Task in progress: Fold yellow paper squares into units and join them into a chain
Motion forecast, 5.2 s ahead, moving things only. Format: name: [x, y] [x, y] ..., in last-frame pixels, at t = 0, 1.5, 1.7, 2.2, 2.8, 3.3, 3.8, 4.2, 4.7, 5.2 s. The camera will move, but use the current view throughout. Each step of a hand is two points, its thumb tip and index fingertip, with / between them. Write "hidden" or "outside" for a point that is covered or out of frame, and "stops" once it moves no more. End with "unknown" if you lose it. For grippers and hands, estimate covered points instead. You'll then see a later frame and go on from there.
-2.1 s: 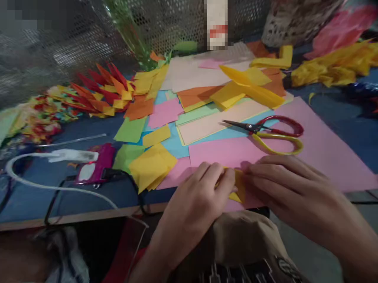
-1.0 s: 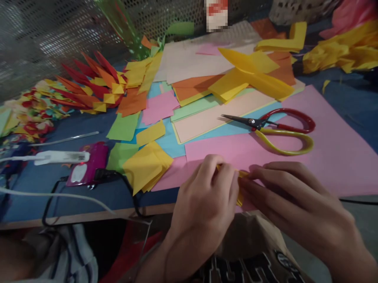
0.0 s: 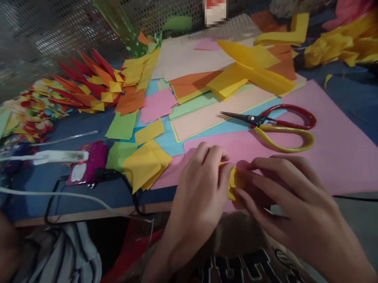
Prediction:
folded yellow paper unit: [234, 182] [234, 183] [237, 182] [239, 179] [236, 180] [237, 179] [234, 177] [232, 174] [224, 165] [223, 166]
left hand: [225, 164]/[228, 166] [227, 171]/[233, 173] [230, 168]/[235, 169] [228, 159]/[231, 166] [231, 157]/[231, 165] [230, 158]/[234, 160] [214, 171]/[233, 160] [216, 172]/[238, 163] [212, 168]/[225, 163] [216, 160]/[219, 156]
right hand: [246, 190]/[244, 176] [266, 192]/[246, 184] [263, 192]/[246, 182] [267, 193]/[243, 181] [263, 192]/[240, 179] [254, 201]/[238, 181] [257, 190]/[241, 176] [239, 195]/[240, 167] [242, 176]/[226, 165] [236, 183]/[225, 178]

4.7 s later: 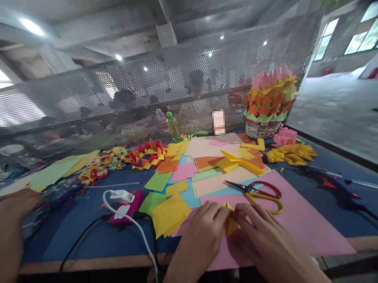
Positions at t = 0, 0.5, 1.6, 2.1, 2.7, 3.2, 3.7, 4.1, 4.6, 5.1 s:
folded yellow paper unit: [230, 219] [230, 220] [233, 223] [231, 215] [230, 220] [228, 219] [226, 217] [233, 231] [235, 227] [236, 227]
left hand: [221, 222]/[231, 218] [224, 215]/[227, 212] [226, 206]/[230, 211] [226, 205]/[229, 209] [226, 206]/[229, 208] [220, 224]/[225, 216] [217, 215]/[220, 209] [225, 217]/[229, 219] [226, 214]/[229, 216] [234, 221]/[229, 221]
right hand: [245, 230]/[231, 218] [240, 234]/[232, 230] [250, 242]/[232, 232] unknown

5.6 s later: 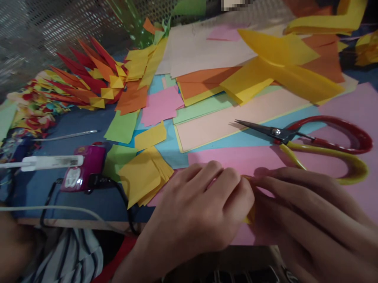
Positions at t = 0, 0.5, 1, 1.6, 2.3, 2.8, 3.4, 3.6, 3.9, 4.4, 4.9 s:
folded yellow paper unit: [252, 206] [246, 199] [241, 195] [238, 199] [228, 195] [230, 187] [241, 190] [239, 186] [240, 195] [244, 201] [243, 194]
left hand: [235, 185]/[236, 188] [236, 181]/[231, 188] [228, 169]/[227, 182] [225, 186]/[242, 180] [231, 177]/[232, 174] [232, 185]/[234, 172] [231, 189]/[231, 187] [224, 187]/[229, 187] [221, 188]/[229, 190] [229, 220]/[234, 204] [254, 243]/[246, 205]
right hand: [280, 209]/[256, 200] [280, 212]/[254, 196] [275, 210]/[250, 196] [272, 210]/[245, 195] [249, 214]/[245, 200] [240, 204]/[246, 191] [254, 188]/[258, 169] [261, 181]/[254, 171] [261, 187]/[250, 181] [262, 189]/[250, 181] [259, 187]/[256, 176]

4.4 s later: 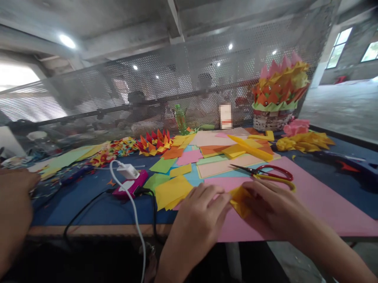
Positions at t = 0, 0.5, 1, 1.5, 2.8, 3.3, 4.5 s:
folded yellow paper unit: [240, 200] [240, 199] [242, 200] [242, 203] [246, 208] [246, 212] [254, 209]
left hand: [231, 206]/[234, 199] [254, 238]/[243, 209] [247, 228]/[245, 208] [237, 201]/[240, 192] [235, 211]/[242, 210] [242, 229]/[248, 216] [257, 251]/[256, 215]
right hand: [250, 195]/[242, 190] [247, 192]/[245, 190] [248, 193]/[244, 189] [252, 195]/[250, 198] [267, 214]/[251, 213] [281, 226]/[255, 217] [287, 224]/[260, 213]

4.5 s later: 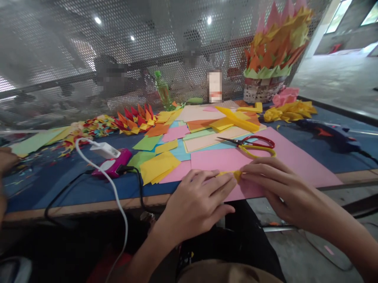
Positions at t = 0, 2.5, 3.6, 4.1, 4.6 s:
folded yellow paper unit: [235, 176] [226, 180] [224, 174] [224, 177] [223, 177]
left hand: [235, 209]/[236, 181] [216, 183]/[218, 176] [216, 175]/[215, 184] [216, 174]/[218, 173] [204, 181]/[220, 180]

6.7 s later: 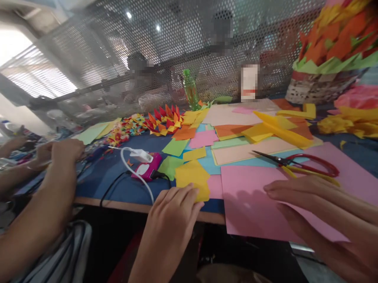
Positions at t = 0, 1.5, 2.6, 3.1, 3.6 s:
yellow paper square: [193, 180] [278, 190] hidden hidden [267, 185]
left hand: [197, 199]/[201, 192] [261, 183]/[267, 185] unknown
right hand: [288, 215]/[271, 196] [310, 221]/[284, 203] unknown

